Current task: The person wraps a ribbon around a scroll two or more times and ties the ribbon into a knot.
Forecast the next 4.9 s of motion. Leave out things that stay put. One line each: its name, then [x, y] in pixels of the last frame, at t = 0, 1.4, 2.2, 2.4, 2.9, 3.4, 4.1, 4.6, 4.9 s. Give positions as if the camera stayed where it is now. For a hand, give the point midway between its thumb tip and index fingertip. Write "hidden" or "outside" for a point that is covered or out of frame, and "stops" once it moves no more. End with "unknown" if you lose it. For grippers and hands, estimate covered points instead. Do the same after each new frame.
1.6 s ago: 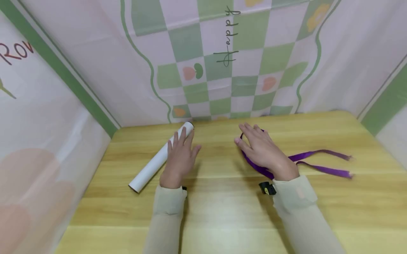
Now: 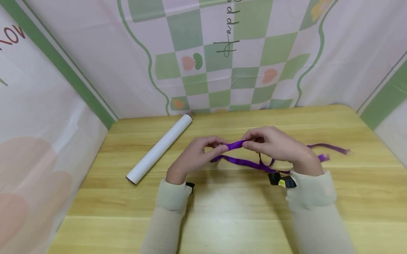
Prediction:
purple satin ribbon: [237, 145] [234, 167] [284, 145] [286, 158] [286, 159] [287, 156] [248, 165] stops
left hand: [237, 148] [238, 154] [219, 157] [213, 162] [207, 166] [217, 168] [193, 173] [171, 168] [154, 156]
right hand: [252, 146] [237, 155] [330, 146] [330, 149] [310, 178] unknown

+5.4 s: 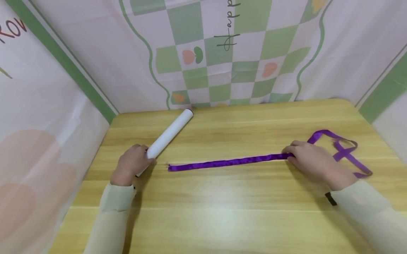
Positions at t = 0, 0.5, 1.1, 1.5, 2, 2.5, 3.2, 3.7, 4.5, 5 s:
white rolled paper scroll: [163, 141] [165, 140] [215, 143] [236, 157] [239, 170] [245, 175] [246, 177] [239, 171] [241, 177] [241, 177]
purple satin ribbon: [270, 157] [271, 157] [275, 158] [276, 159] [275, 159] [275, 159] [275, 158] [274, 158] [265, 159] [282, 159]
left hand: [160, 156] [157, 155] [214, 165] [239, 177] [245, 180] [263, 183] [266, 187] [257, 181] [219, 161] [216, 163]

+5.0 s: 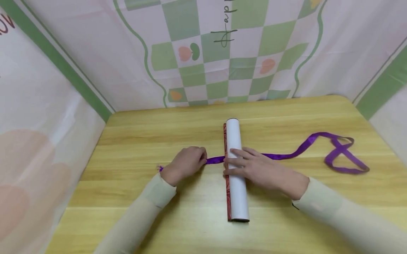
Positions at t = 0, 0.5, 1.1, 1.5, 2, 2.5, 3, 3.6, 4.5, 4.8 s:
purple satin ribbon: [280, 157] [272, 150] [266, 150] [263, 150] [265, 156] [263, 158] [262, 159] [258, 163] stops
left hand: [214, 161] [200, 160] [179, 153] [186, 149] [224, 168] [216, 172] [214, 173] [200, 172] [173, 169] [165, 169]
right hand: [243, 171] [245, 174] [245, 175] [243, 174] [240, 185] [241, 181] [286, 145] [286, 161] [285, 166] [289, 167]

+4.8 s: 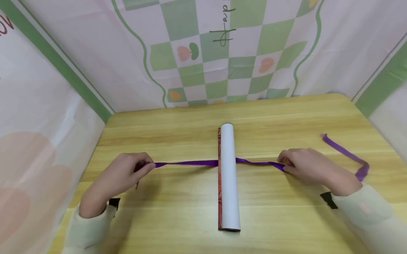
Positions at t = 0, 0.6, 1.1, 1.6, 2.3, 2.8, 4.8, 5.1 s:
purple satin ribbon: [256, 164] [256, 166] [261, 170] [262, 176] [273, 137] [267, 181] [279, 143] [237, 151]
left hand: [165, 169] [242, 140] [287, 123] [300, 136] [282, 181] [271, 171] [276, 138] [226, 98]
right hand: [289, 165] [287, 170] [289, 180] [292, 188] [294, 169] [290, 168] [368, 119] [342, 129]

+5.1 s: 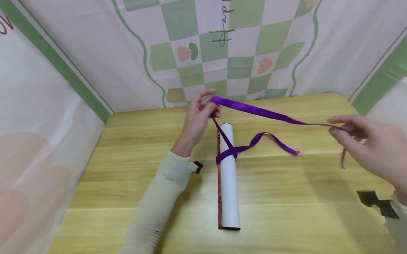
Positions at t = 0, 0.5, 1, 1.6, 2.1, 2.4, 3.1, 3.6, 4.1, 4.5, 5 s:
purple satin ribbon: [237, 150] [224, 150] [223, 154] [224, 154] [229, 154] [229, 153] [230, 152] [231, 151] [229, 152] stops
left hand: [225, 98] [153, 102] [149, 110] [196, 139] [233, 153] [232, 154] [233, 153] [235, 148] [233, 146] stops
right hand: [339, 127] [313, 144] [269, 152] [257, 147] [280, 141] [287, 138] [261, 128] [253, 144] [251, 162] [250, 164] [246, 167]

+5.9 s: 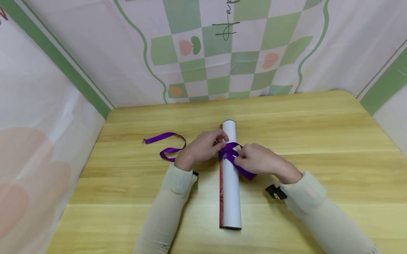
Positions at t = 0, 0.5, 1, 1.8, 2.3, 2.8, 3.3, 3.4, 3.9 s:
left hand: [235, 142] [231, 142] [231, 148] [237, 139] [229, 158] [228, 155] [231, 154] stops
right hand: [249, 165] [247, 162] [245, 162] [246, 137] [289, 102] [284, 120] [259, 162] [258, 163] [261, 142]

